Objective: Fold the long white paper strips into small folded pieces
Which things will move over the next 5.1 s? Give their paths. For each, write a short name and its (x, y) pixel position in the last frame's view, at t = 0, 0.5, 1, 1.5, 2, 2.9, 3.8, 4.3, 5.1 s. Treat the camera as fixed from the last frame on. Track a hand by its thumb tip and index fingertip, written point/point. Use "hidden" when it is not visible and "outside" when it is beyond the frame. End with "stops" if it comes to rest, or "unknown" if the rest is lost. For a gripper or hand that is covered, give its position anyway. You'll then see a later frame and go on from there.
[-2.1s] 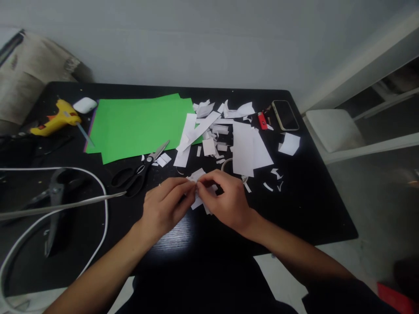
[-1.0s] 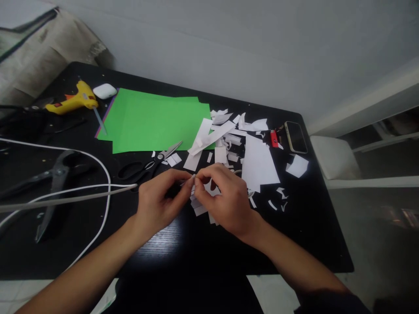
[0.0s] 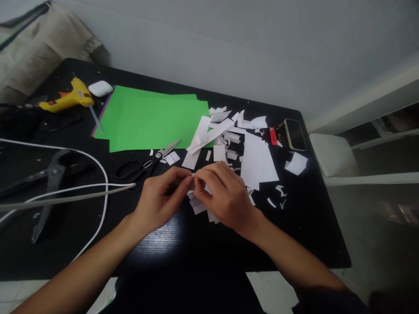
right hand: (199, 179)/(193, 183) (198, 178)/(192, 181) (198, 178)/(192, 179) (198, 179)/(193, 182) (197, 178)/(192, 181) (202, 172)/(201, 174) (221, 165)/(221, 169) (227, 166)/(217, 166) (208, 181)/(209, 181)

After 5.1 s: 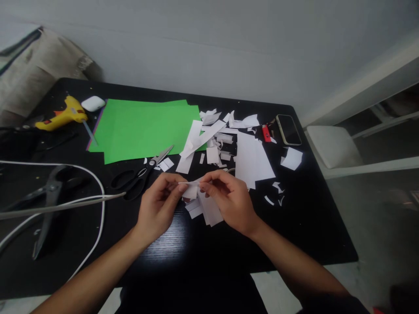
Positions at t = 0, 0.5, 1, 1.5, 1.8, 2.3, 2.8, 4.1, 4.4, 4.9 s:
small folded white paper piece: (190, 184) (189, 188) (185, 187) (184, 191) (187, 196) (194, 193) (195, 189) (194, 184) stops
thin strip of white tape: hidden hidden (206, 174) (210, 173) (204, 174) (206, 169) (212, 165) (213, 166) (209, 172) (207, 170)
left hand: (186, 184)/(186, 187) (183, 186)/(176, 179) (182, 182)/(175, 177) (192, 190)/(192, 184) (195, 195)/(197, 189) (195, 187)/(194, 187) (197, 198)/(194, 185) (187, 182)/(186, 190) stops
right hand: (199, 184)/(200, 185) (202, 183)/(201, 183) (209, 179)/(206, 176) (207, 180)/(205, 171) (196, 196)/(200, 171) (199, 194)/(203, 167) (203, 187)/(208, 165) (201, 190)/(210, 165) (204, 192)/(208, 172) (202, 191)/(205, 170)

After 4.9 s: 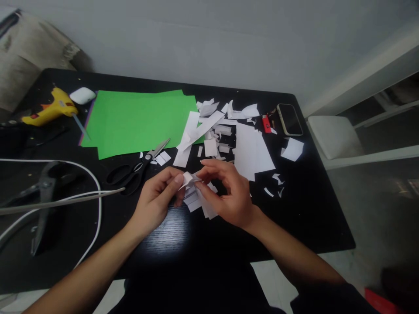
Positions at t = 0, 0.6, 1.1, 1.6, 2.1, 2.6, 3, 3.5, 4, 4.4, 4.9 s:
small folded white paper piece: (189, 180) (187, 179) (177, 172) stops
thin strip of white tape: (204, 163) (207, 161) (201, 164) (195, 167) (189, 171) (181, 172) (180, 174) (195, 187) (193, 182) (189, 186) (192, 190)
left hand: (185, 176)/(185, 186) (187, 182)/(188, 183) (179, 171)/(177, 172) (168, 166)/(166, 161) (185, 183)/(186, 176) (184, 177)/(183, 184) (179, 175)/(179, 185) (195, 188)/(191, 199) (190, 183)/(188, 189) (190, 187)/(182, 188) (195, 196)/(184, 192)
right hand: (199, 184)/(202, 162) (192, 185)/(203, 160) (203, 169)/(212, 167) (207, 167)/(212, 170) (202, 192)/(188, 167) (191, 213)/(182, 170) (194, 197)/(187, 174) (198, 186)/(192, 182) (196, 188)/(192, 187) (194, 192)/(194, 192) (197, 200)/(197, 197)

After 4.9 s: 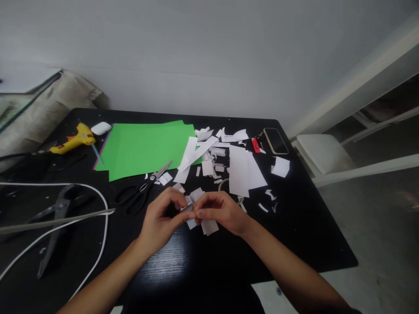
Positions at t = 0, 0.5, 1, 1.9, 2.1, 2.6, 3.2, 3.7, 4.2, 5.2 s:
thin strip of white tape: (191, 207) (194, 204) (195, 199) hidden hidden hidden hidden hidden hidden hidden
left hand: (194, 212)/(184, 209) (192, 207)/(192, 206) (190, 206)/(192, 204) (182, 195)/(181, 194) (174, 187)/(172, 186) (175, 185)/(171, 185) (177, 187)/(174, 186) (177, 188)/(175, 187) stops
right hand: (195, 215)/(196, 213) (195, 204)/(197, 205) (195, 202)/(196, 196) (209, 182)/(215, 188) (214, 176)/(213, 182) (212, 179)/(213, 177) (208, 184)/(213, 183) (204, 190)/(211, 188) (210, 181)/(213, 183) (232, 165)/(227, 164)

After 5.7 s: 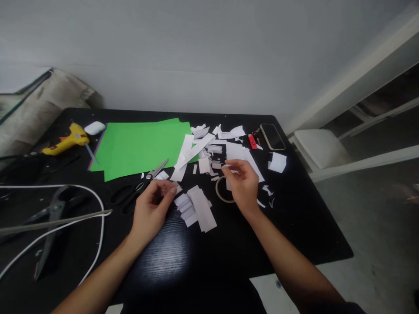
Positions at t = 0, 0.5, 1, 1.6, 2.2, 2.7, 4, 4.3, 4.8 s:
long creased white paper strip: (202, 208) (202, 210) (203, 213) (190, 206) (189, 202) (205, 190) (190, 199) (191, 199) (187, 206)
left hand: (175, 188)/(174, 188) (176, 188)/(174, 188) (178, 191)/(178, 189) (186, 200)/(186, 190) (183, 197)/(184, 194) (175, 189)/(169, 182) (184, 192)/(178, 194) (184, 195)/(176, 193) (185, 196)/(174, 195)
right hand: (224, 166)/(228, 165) (195, 195)/(201, 185) (199, 189)/(203, 186) (200, 187)/(201, 184) (198, 194)/(196, 181) (202, 182)/(203, 181) (193, 195)/(196, 186) (193, 195)/(195, 190) (192, 200)/(191, 193)

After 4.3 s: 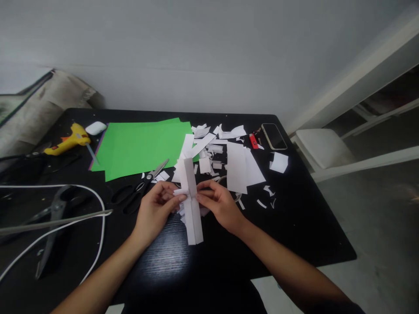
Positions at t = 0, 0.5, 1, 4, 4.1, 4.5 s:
long creased white paper strip: (191, 200) (187, 206) (187, 207) stops
right hand: (194, 195)/(196, 190) (192, 201)/(192, 193) (192, 205)/(187, 195) unknown

